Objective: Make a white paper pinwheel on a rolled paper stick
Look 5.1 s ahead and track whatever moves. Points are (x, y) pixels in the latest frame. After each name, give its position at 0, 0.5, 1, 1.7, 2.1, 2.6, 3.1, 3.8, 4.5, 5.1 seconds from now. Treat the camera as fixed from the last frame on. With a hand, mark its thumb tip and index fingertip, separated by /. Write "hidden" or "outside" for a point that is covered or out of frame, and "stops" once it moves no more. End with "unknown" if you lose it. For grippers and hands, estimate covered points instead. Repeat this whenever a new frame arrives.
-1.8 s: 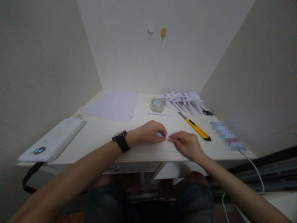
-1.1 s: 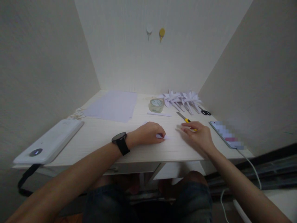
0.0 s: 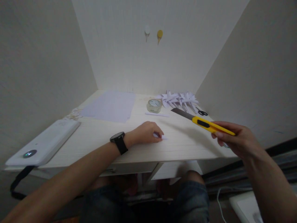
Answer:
yellow utility knife: (205, 124) (217, 118) (197, 117) (192, 116) (193, 117) (200, 125) (202, 128) (203, 129) (203, 130) (205, 132)
right hand: (214, 135)/(212, 124) (231, 109)/(235, 112) (204, 109)/(211, 111) (190, 115)/(194, 113) (177, 125)/(176, 123) (170, 135)/(170, 135) (168, 136)/(167, 136) stops

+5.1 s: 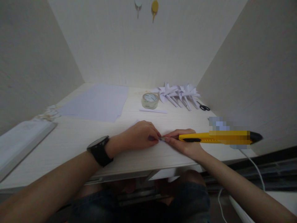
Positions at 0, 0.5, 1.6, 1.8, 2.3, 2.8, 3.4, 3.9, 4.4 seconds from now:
yellow utility knife: (213, 138) (215, 139) (216, 140) (216, 141) (215, 139) (217, 141) stops
folded white paper triangle: (152, 138) (140, 122) (140, 138) stops
left hand: (156, 141)/(160, 144) (154, 141)/(156, 146) (157, 139)/(158, 137) (157, 139)/(158, 138) (156, 139)/(158, 139) stops

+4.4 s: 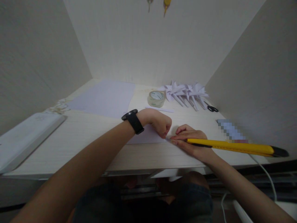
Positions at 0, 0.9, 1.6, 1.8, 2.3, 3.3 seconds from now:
yellow utility knife: (229, 146) hidden (235, 132) (225, 130) (214, 127) (212, 123)
folded white paper triangle: (148, 136) (145, 135) (142, 133) (145, 127) (151, 121) (153, 115)
left hand: (163, 138)/(163, 139) (164, 135)/(164, 137) (163, 131)/(164, 133) (165, 120)/(166, 120) (149, 106)/(147, 97) (160, 121)/(159, 114)

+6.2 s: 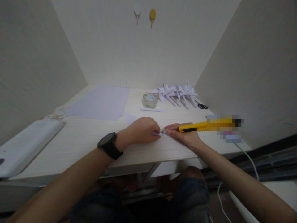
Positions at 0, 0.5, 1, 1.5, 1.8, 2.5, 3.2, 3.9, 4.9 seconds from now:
folded white paper triangle: hidden (155, 132) (155, 132) (155, 132) (154, 132) (139, 139) (145, 133) stops

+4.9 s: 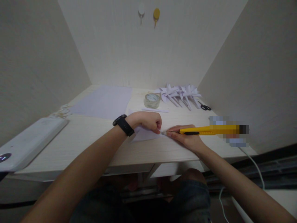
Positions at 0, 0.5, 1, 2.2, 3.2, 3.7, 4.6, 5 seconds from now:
yellow utility knife: (206, 130) (207, 131) (208, 133) (221, 140) (204, 116) (209, 126) (198, 122) (196, 122)
folded white paper triangle: (144, 133) (144, 133) (143, 135) (145, 134) (154, 131) (152, 129) (149, 125) (149, 134)
right hand: (167, 133)/(167, 133) (167, 133)/(167, 133) (167, 134)/(166, 135) (172, 138)/(168, 135) (178, 113)/(179, 112) (179, 123)/(181, 122) (167, 123)/(168, 122) (167, 124)/(168, 123)

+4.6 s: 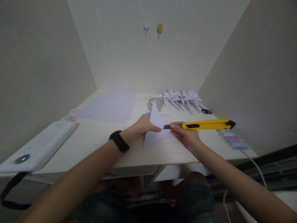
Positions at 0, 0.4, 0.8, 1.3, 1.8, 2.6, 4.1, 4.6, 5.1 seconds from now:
yellow utility knife: (201, 125) (199, 125) (198, 124) (204, 129) (199, 126) (198, 123) (184, 124) (204, 130) (203, 133)
folded white paper triangle: (154, 128) (154, 136) (155, 142) (157, 142) (154, 141) (154, 141) (148, 144) (150, 148) (152, 148)
left hand: (162, 131)/(160, 124) (161, 131)/(162, 110) (160, 135)/(161, 131) (158, 134)/(159, 131) (155, 132)/(157, 131) (157, 131)/(159, 128) (155, 138)/(159, 135) (157, 139)/(161, 136) (157, 139)/(161, 135)
right hand: (171, 126)/(172, 125) (172, 127)/(172, 126) (172, 129)/(172, 128) (172, 129)/(173, 128) (166, 128)/(166, 128) (170, 124)/(171, 123) (170, 136)/(168, 137) (169, 135)/(168, 133) (167, 135)/(166, 136)

